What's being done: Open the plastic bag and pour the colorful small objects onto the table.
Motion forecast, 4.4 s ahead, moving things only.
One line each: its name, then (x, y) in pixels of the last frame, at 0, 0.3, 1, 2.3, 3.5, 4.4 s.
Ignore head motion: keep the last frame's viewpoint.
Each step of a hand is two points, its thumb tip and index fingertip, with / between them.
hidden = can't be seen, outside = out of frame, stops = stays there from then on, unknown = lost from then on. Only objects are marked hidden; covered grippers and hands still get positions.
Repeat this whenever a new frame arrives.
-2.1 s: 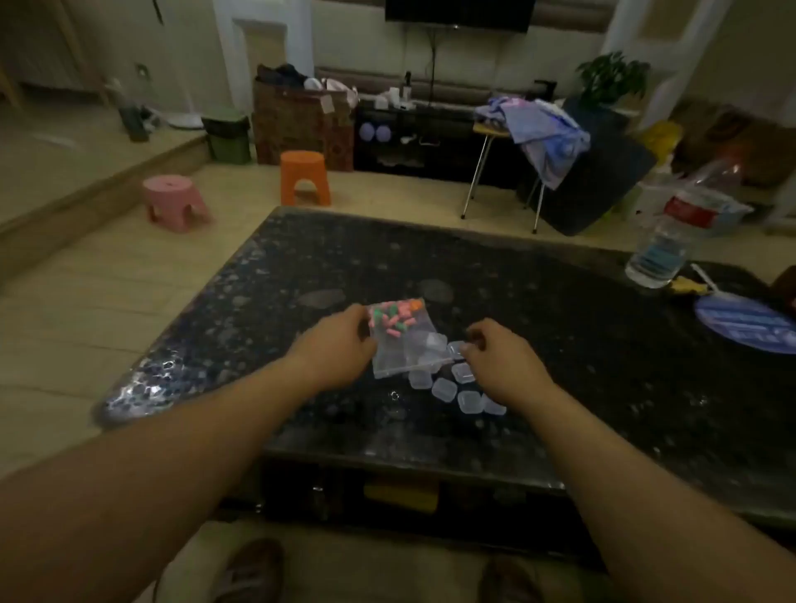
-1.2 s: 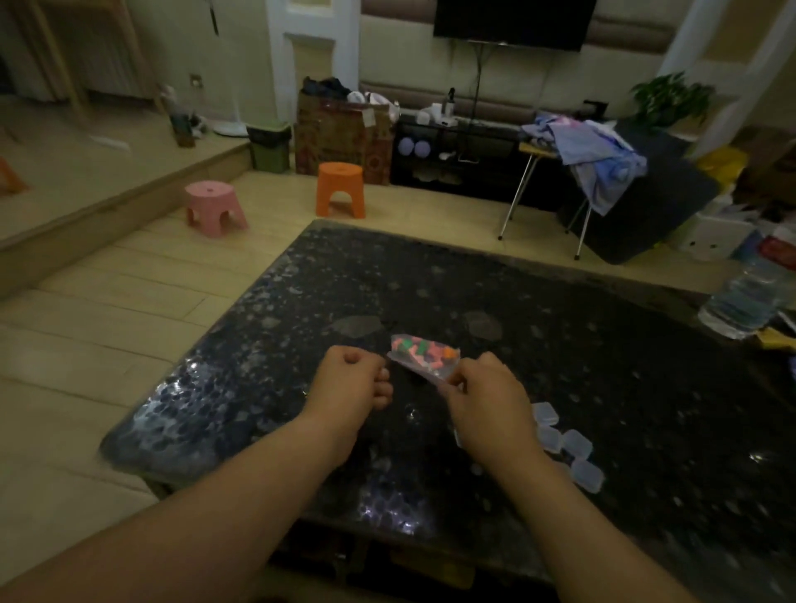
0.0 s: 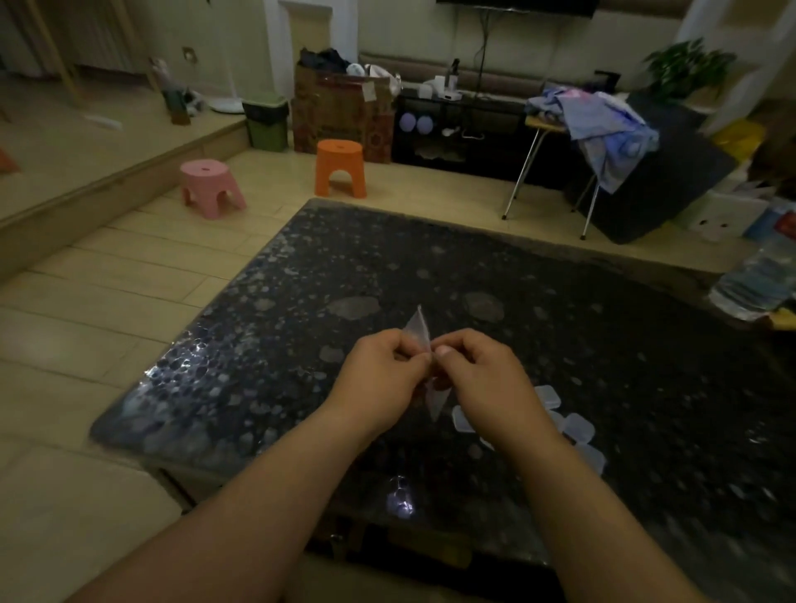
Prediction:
clear plastic zip bag: (425, 354) (436, 366) (445, 369) (455, 366) (411, 370) (434, 347)
bunch of colorful earplugs: hidden hidden hidden (464, 402) (442, 383) (461, 365)
left hand: (430, 356)/(430, 364) (446, 372)/(440, 377) (452, 370)/(449, 373) (442, 355)/(422, 351) (362, 327)/(360, 355) (380, 298)/(405, 317)
right hand: (441, 345)/(428, 347) (447, 353)/(434, 367) (452, 353)/(438, 369) (472, 345)/(472, 359) (486, 375)/(475, 390) (475, 372)/(457, 378)

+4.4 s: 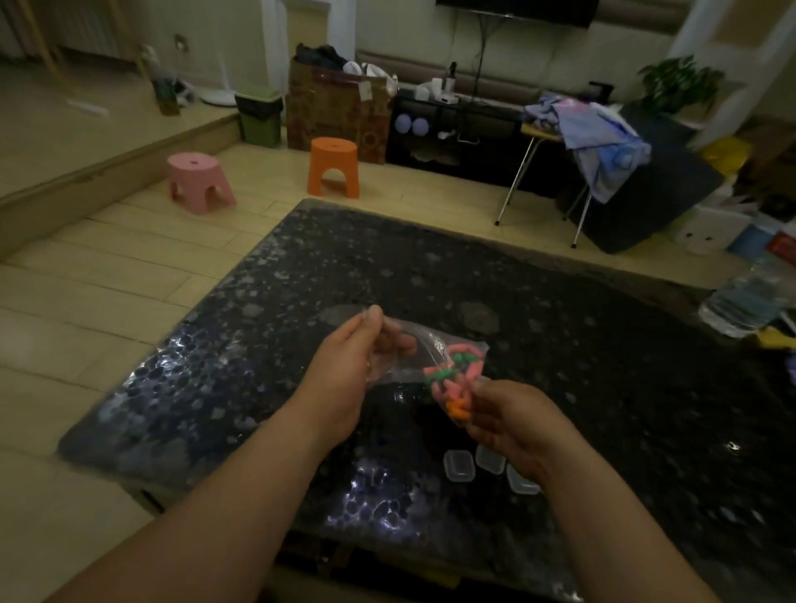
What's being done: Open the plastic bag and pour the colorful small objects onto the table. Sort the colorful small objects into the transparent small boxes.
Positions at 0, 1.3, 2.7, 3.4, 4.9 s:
clear plastic zip bag: (429, 362) (438, 341) (489, 331) (601, 331) (601, 331)
bunch of colorful earplugs: (455, 379) (414, 382) (427, 384) stops
pink foam earplug: hidden hidden (397, 300) (397, 300) (409, 338)
left hand: (376, 312)/(402, 333) (385, 365)/(388, 363) (396, 361)/(405, 346) (399, 328)/(400, 314) (401, 332)/(404, 334)
right hand: (470, 390)/(451, 395) (456, 287)/(462, 295) (525, 289)/(527, 290) (651, 390)/(644, 386) (482, 324)/(481, 310)

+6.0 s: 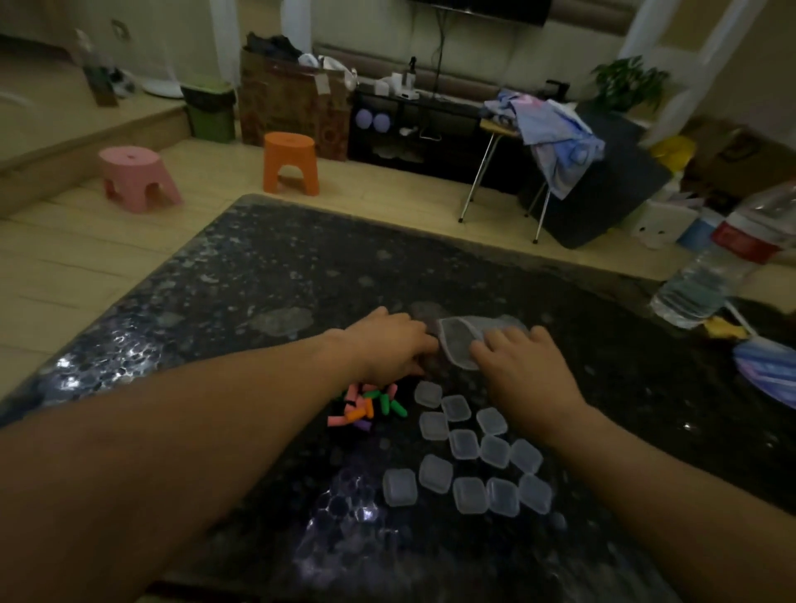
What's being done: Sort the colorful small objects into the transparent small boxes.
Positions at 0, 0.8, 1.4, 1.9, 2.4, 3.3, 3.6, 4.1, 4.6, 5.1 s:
small clear hinged box: (399, 486) (399, 486) (408, 500) (396, 433) (374, 401) (384, 429) (387, 415) (394, 427) (388, 440) (371, 465)
left hand: (424, 369)/(426, 359) (412, 387)/(417, 377) (411, 547)/(416, 529) (412, 453)/(419, 409) (388, 423)/(385, 392) (384, 457)/(393, 406) (388, 413)/(389, 418) (398, 441)/(401, 425) (389, 447)/(380, 436) (369, 498)/(386, 479)
right hand: (486, 376)/(469, 349) (550, 433)/(533, 407) (525, 492)/(539, 473) (393, 419)/(390, 432) (380, 483)/(361, 495) (384, 412)/(372, 406) (402, 424)/(379, 416) (399, 440)/(382, 403) (395, 428)/(379, 422) (385, 419)/(367, 424)

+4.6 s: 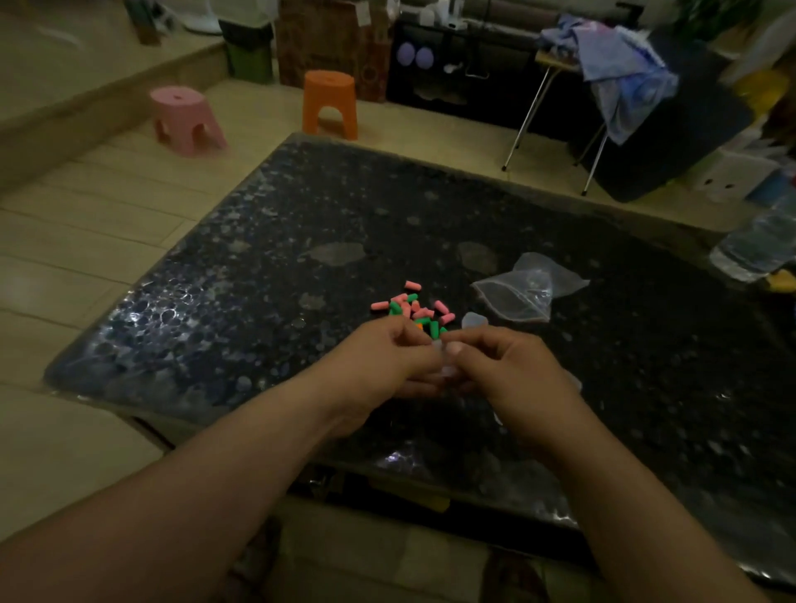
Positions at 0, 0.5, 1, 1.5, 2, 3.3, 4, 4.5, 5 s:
small clear hinged box: (443, 357) (428, 377) (361, 343) (372, 345) (391, 346) (376, 337) (392, 338) (392, 337) (407, 334)
orange foam earplug: (409, 334) (409, 334) (409, 334) (415, 328) (386, 346) (371, 340) (386, 349) (387, 347) (397, 348)
orange foam earplug: (421, 330) (421, 330) (421, 330) hidden hidden (433, 329) (385, 345) (394, 343) (401, 342)
left hand: (446, 360)/(437, 351) (427, 401)/(442, 387) (361, 320)/(381, 343) (370, 322)/(399, 341) (395, 318)/(431, 326) (375, 310)/(402, 325) (397, 310)/(425, 316) (397, 309)/(426, 315) (407, 315)/(438, 323)
right hand: (452, 344)/(438, 337) (443, 336)/(427, 338) (424, 330)/(419, 317) (415, 328)/(413, 325) (385, 345)/(382, 335) (440, 329)/(441, 344) (388, 348)/(389, 351) (387, 350)/(381, 349) (388, 343)/(417, 340)

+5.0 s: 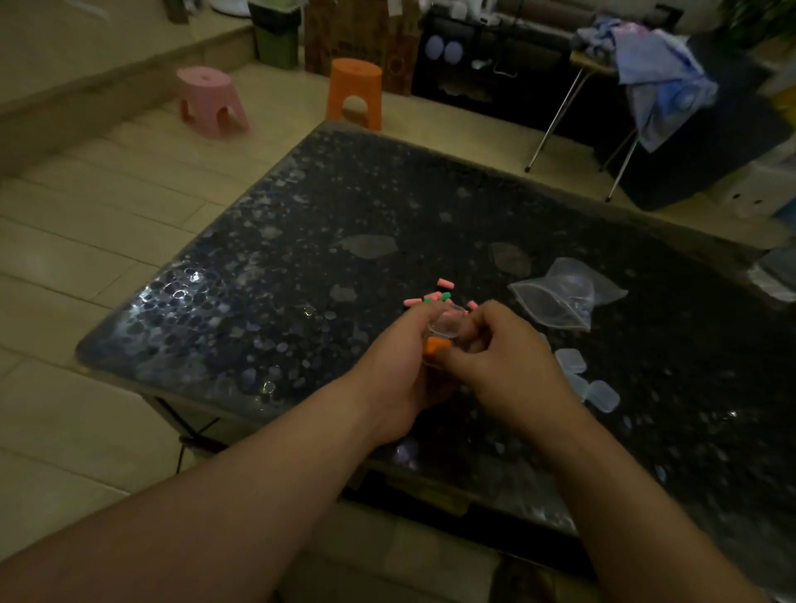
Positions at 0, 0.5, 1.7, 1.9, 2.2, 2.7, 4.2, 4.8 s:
clear plastic zip bag: (566, 295) (566, 295) (566, 295) (566, 295) (566, 295) (566, 295) (628, 348) (642, 367)
small clear hinged box: (442, 334) (441, 332) (443, 350) (446, 355) (446, 353) (362, 331) (352, 335) (352, 335)
orange foam earplug: (434, 348) (436, 349) hidden hidden hidden hidden (350, 338) (350, 338)
orange foam earplug: (439, 342) (445, 342) hidden hidden hidden hidden (354, 331) (354, 331)
left hand: (447, 315)/(477, 325) (452, 340)/(474, 323) (444, 346)/(466, 331) (446, 348)/(467, 321) (442, 342)/(444, 331) (361, 325)/(361, 321) (486, 349)/(490, 344) (439, 346)/(449, 343)
right hand: (429, 343)/(459, 342) (428, 348)/(449, 287) (439, 356)/(444, 345) (435, 360)/(445, 351) (433, 358)/(445, 349) (441, 365)/(441, 344) (624, 383)/(621, 350) (536, 357)/(532, 332)

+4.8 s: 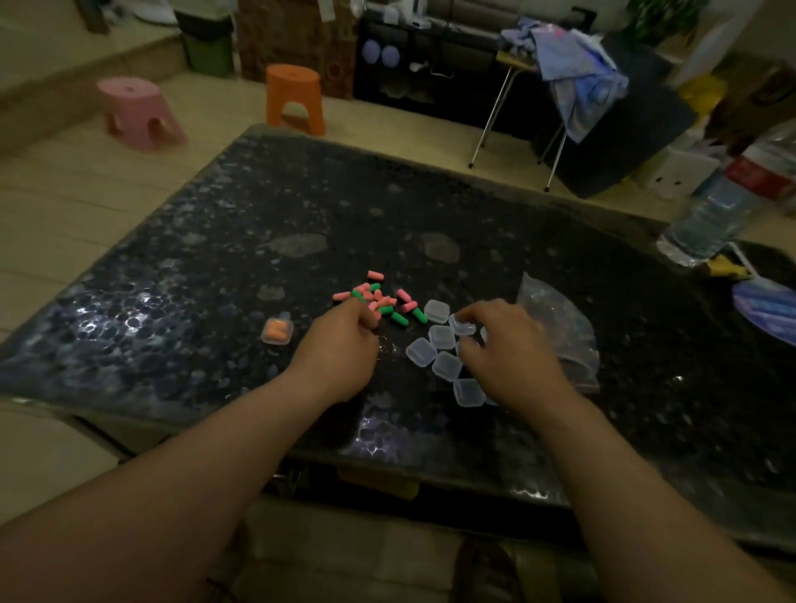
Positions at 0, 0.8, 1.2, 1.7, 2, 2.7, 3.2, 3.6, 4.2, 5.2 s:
small clear hinged box: (416, 344) (403, 334) (410, 332) (403, 338) (398, 337) (313, 315) (299, 308) (333, 316) (339, 322) (334, 309)
pink foam earplug: hidden hidden hidden hidden hidden hidden hidden (388, 299) (340, 340) (335, 329)
left hand: (368, 334)/(377, 330) (413, 346)/(414, 316) (415, 341)/(418, 323) (406, 353)/(407, 337) (383, 340)/(389, 325) (309, 291)/(344, 308) (294, 285)/(326, 297) (325, 294)/(354, 307) (341, 299)/(370, 309) (324, 292)/(357, 302)
right hand: (459, 334)/(455, 312) (399, 320)/(404, 318) (409, 326)/(406, 331) (399, 337)/(403, 336) (411, 323)/(403, 323) (398, 294)/(387, 296) (376, 317)/(379, 308) (387, 303)/(391, 296) (359, 307)/(358, 304) (359, 289)/(362, 286)

